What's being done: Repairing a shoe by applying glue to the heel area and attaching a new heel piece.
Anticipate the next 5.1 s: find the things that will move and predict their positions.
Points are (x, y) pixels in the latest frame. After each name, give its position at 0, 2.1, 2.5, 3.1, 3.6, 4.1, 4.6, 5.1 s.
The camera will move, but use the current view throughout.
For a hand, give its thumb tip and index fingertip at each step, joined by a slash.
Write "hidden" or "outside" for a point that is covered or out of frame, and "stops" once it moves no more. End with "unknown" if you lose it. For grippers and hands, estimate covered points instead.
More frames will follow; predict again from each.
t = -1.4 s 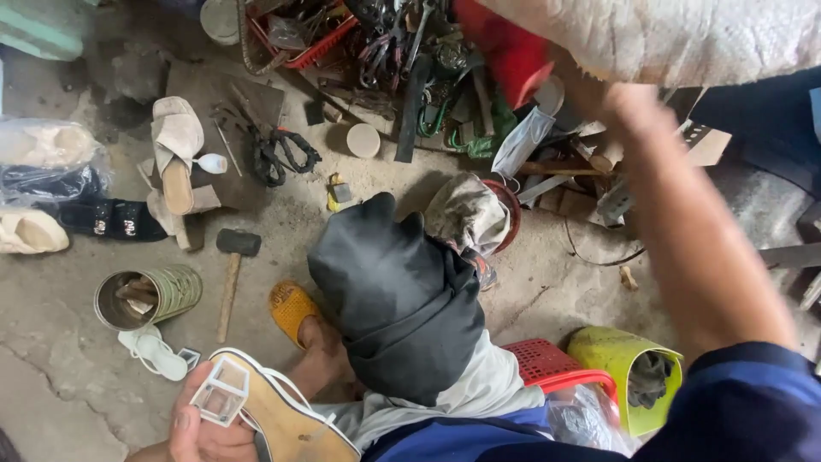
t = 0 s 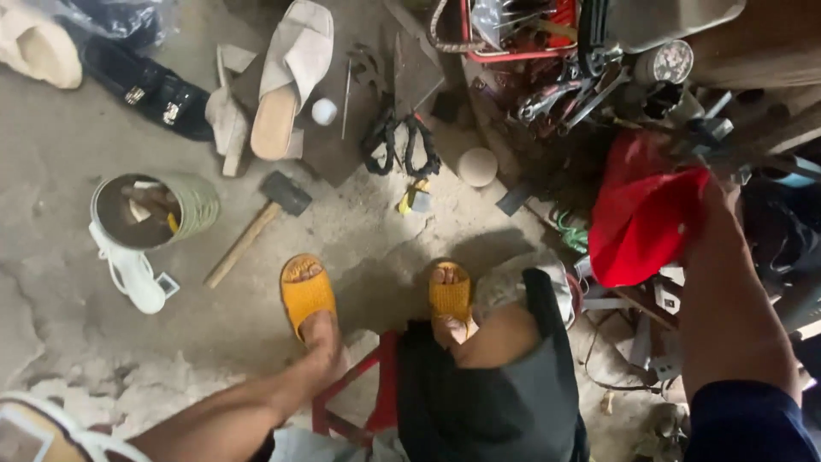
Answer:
right hand: (703, 162)/(702, 172) (570, 423)/(567, 409) outside outside outside outside outside outside/(466, 460)

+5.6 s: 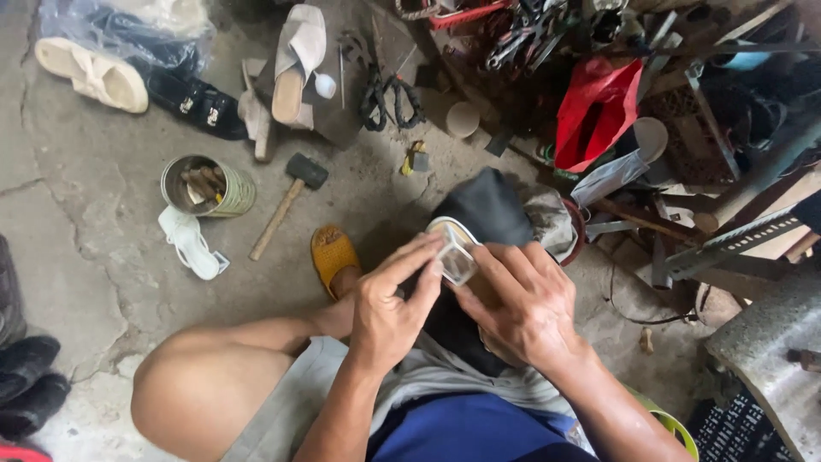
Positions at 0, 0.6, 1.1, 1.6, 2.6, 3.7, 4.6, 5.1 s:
white sandal with clear block heel: (467, 272) (532, 265) (569, 246) (577, 308) (507, 349) (503, 343) stops
large scissors with black wrapped handles: (387, 92) (389, 86) (376, 83) (318, 282) (375, 322) (377, 327) (412, 329) (407, 330)
left hand: (445, 261)/(447, 239) (398, 118)/(383, 112) (377, 110)/(376, 120) (326, 289)/(323, 249) (311, 358)/(321, 305) (326, 342)/(317, 320) (364, 347)/(333, 324) (358, 344)/(331, 329)
right hand: (457, 288)/(471, 257) (522, 269)/(545, 250) (553, 232)/(594, 217) (541, 279)/(546, 189) (482, 285)/(500, 224) (478, 288)/(500, 227) (485, 292)/(509, 231) (493, 288)/(513, 227)

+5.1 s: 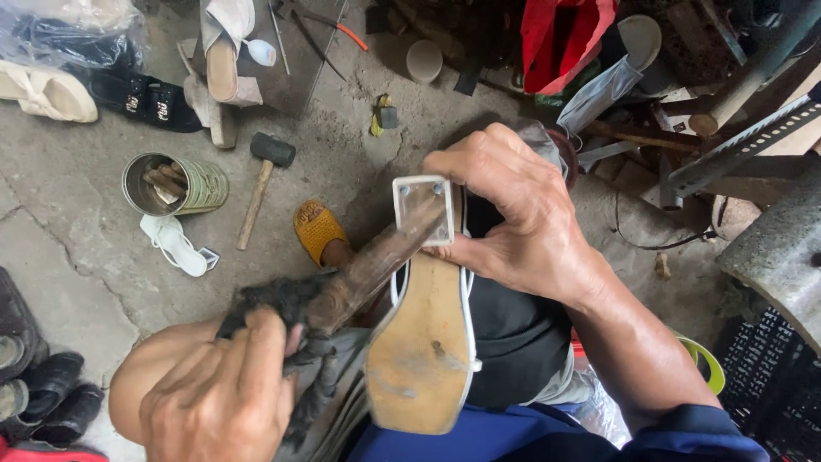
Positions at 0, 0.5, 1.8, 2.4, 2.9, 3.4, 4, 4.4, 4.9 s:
white sandal with clear block heel: (426, 302) (448, 301) (627, 263) (468, 228) (480, 355) (509, 352) (542, 360) (542, 360) (533, 349)
large scissors with black wrapped handles: (327, 305) (283, 290) hidden (354, 141) stops
pincers with orange handle: (314, 26) (314, 26) (315, 19) (301, 33) (443, 271) (431, 314) (512, 313) (526, 326) (482, 313)
left hand: (290, 326)/(263, 314) (259, 322)/(226, 309) (354, 26)/outside (310, 73)/(305, 40) (415, 379)/(428, 338) (442, 390)/(455, 344) (481, 383)/(522, 353) (492, 399)/(524, 364) (458, 391)/(482, 358)
right hand: (411, 243)/(427, 169) (422, 245)/(436, 171) (662, 250)/(646, 221) (468, 204)/(497, 134) (476, 293)/(496, 230) (508, 293)/(519, 226) (557, 312)/(536, 242) (546, 283)/(539, 235) (535, 285)/(552, 229)

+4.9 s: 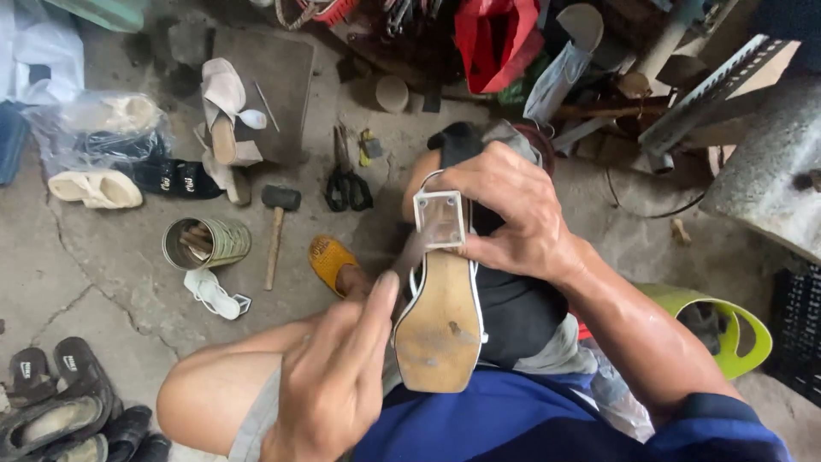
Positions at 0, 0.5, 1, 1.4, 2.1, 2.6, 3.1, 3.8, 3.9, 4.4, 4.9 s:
white sandal with clear block heel: (441, 287) (444, 274) (424, 250) (399, 212) (331, 347) (283, 421) (325, 391) (302, 384) (303, 380) (297, 390) (309, 394)
pincers with orange handle: (403, 269) (406, 259) (284, 192) (291, 129) (276, 117) stops
square dark rubber heel piece: hidden hidden hidden hidden hidden (386, 321) (364, 323) (334, 325) (335, 322) (345, 336) (356, 334)
left hand: (382, 331)/(381, 292) (383, 326)/(394, 286) (292, 206)/(305, 219) (305, 139)/(283, 138) (290, 308)/(355, 282) (237, 444)/(240, 351) (329, 386)/(337, 337) (301, 385)/(257, 320) (308, 386)/(257, 324) (318, 398)/(242, 350) (332, 401)/(251, 358)
right hand: (430, 233)/(436, 186) (443, 229)/(451, 177) (436, 226)/(458, 176) (413, 208)/(429, 158) (303, 324)/(294, 252) (394, 309)/(341, 251) (355, 337)/(338, 294) (349, 327)/(345, 296) (350, 329)/(350, 313) (359, 380)/(352, 333) (368, 379)/(360, 330)

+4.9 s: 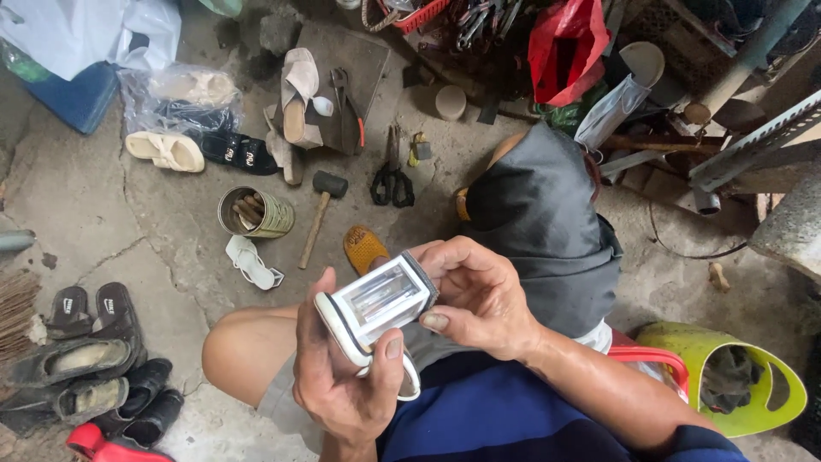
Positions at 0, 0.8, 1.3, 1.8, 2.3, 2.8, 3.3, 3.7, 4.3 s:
white sandal with clear block heel: (369, 327) (365, 298) (361, 314) (366, 290) (371, 292) (444, 288) (463, 318) (445, 351) (429, 331)
square dark rubber heel piece: (421, 280) (418, 302) (409, 264) (412, 248) (423, 257) (418, 265) (412, 274) (420, 295) hidden
left hand: (390, 336)/(323, 287) (377, 329)/(323, 263) (381, 319)/(305, 273) (371, 280)/(327, 219) (388, 301)/(325, 238) (478, 342)/(398, 278) (421, 309)/(406, 251) (405, 334)/(405, 296) (395, 309)/(372, 258)
right hand: (426, 321)/(425, 277) (424, 326)/(427, 293) (432, 290)/(409, 268) (426, 276)/(417, 254) (427, 292)/(429, 268) (456, 301)/(438, 225) (491, 318)/(425, 273) (450, 406)/(421, 295) (430, 375)/(421, 261)

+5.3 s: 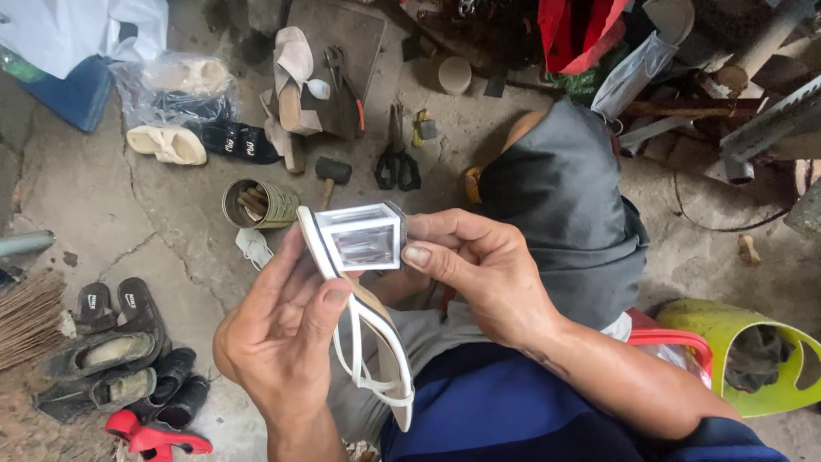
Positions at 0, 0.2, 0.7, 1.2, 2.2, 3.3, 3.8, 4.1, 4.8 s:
white sandal with clear block heel: (362, 295) (367, 299) (370, 322) (343, 325) (531, 130) (475, 168) stops
small white glue bottle: (318, 89) (318, 89) (318, 89) (318, 89) (318, 89) (284, 118) (344, 232) (360, 222) (383, 186)
square dark rubber heel piece: (400, 228) (409, 232) (417, 254) (394, 300) (522, 80) (505, 57) (549, 75) (547, 78) (533, 88)
left hand: (342, 287)/(297, 236) (351, 291)/(302, 237) (356, 329)/(303, 262) (337, 366)/(287, 308) (481, 138)/(486, 124) (291, 115)/(273, 102) (366, 249)/(323, 214) (371, 237)/(328, 207) (390, 191)/(352, 163)
right hand: (414, 254)/(404, 229) (417, 259)/(413, 236) (421, 292)/(421, 254) (415, 336)/(406, 288) (522, 117)/(526, 97) (510, 88)/(531, 66) (532, 117)/(586, 43) (537, 122)/(562, 57) (530, 131)/(550, 66)

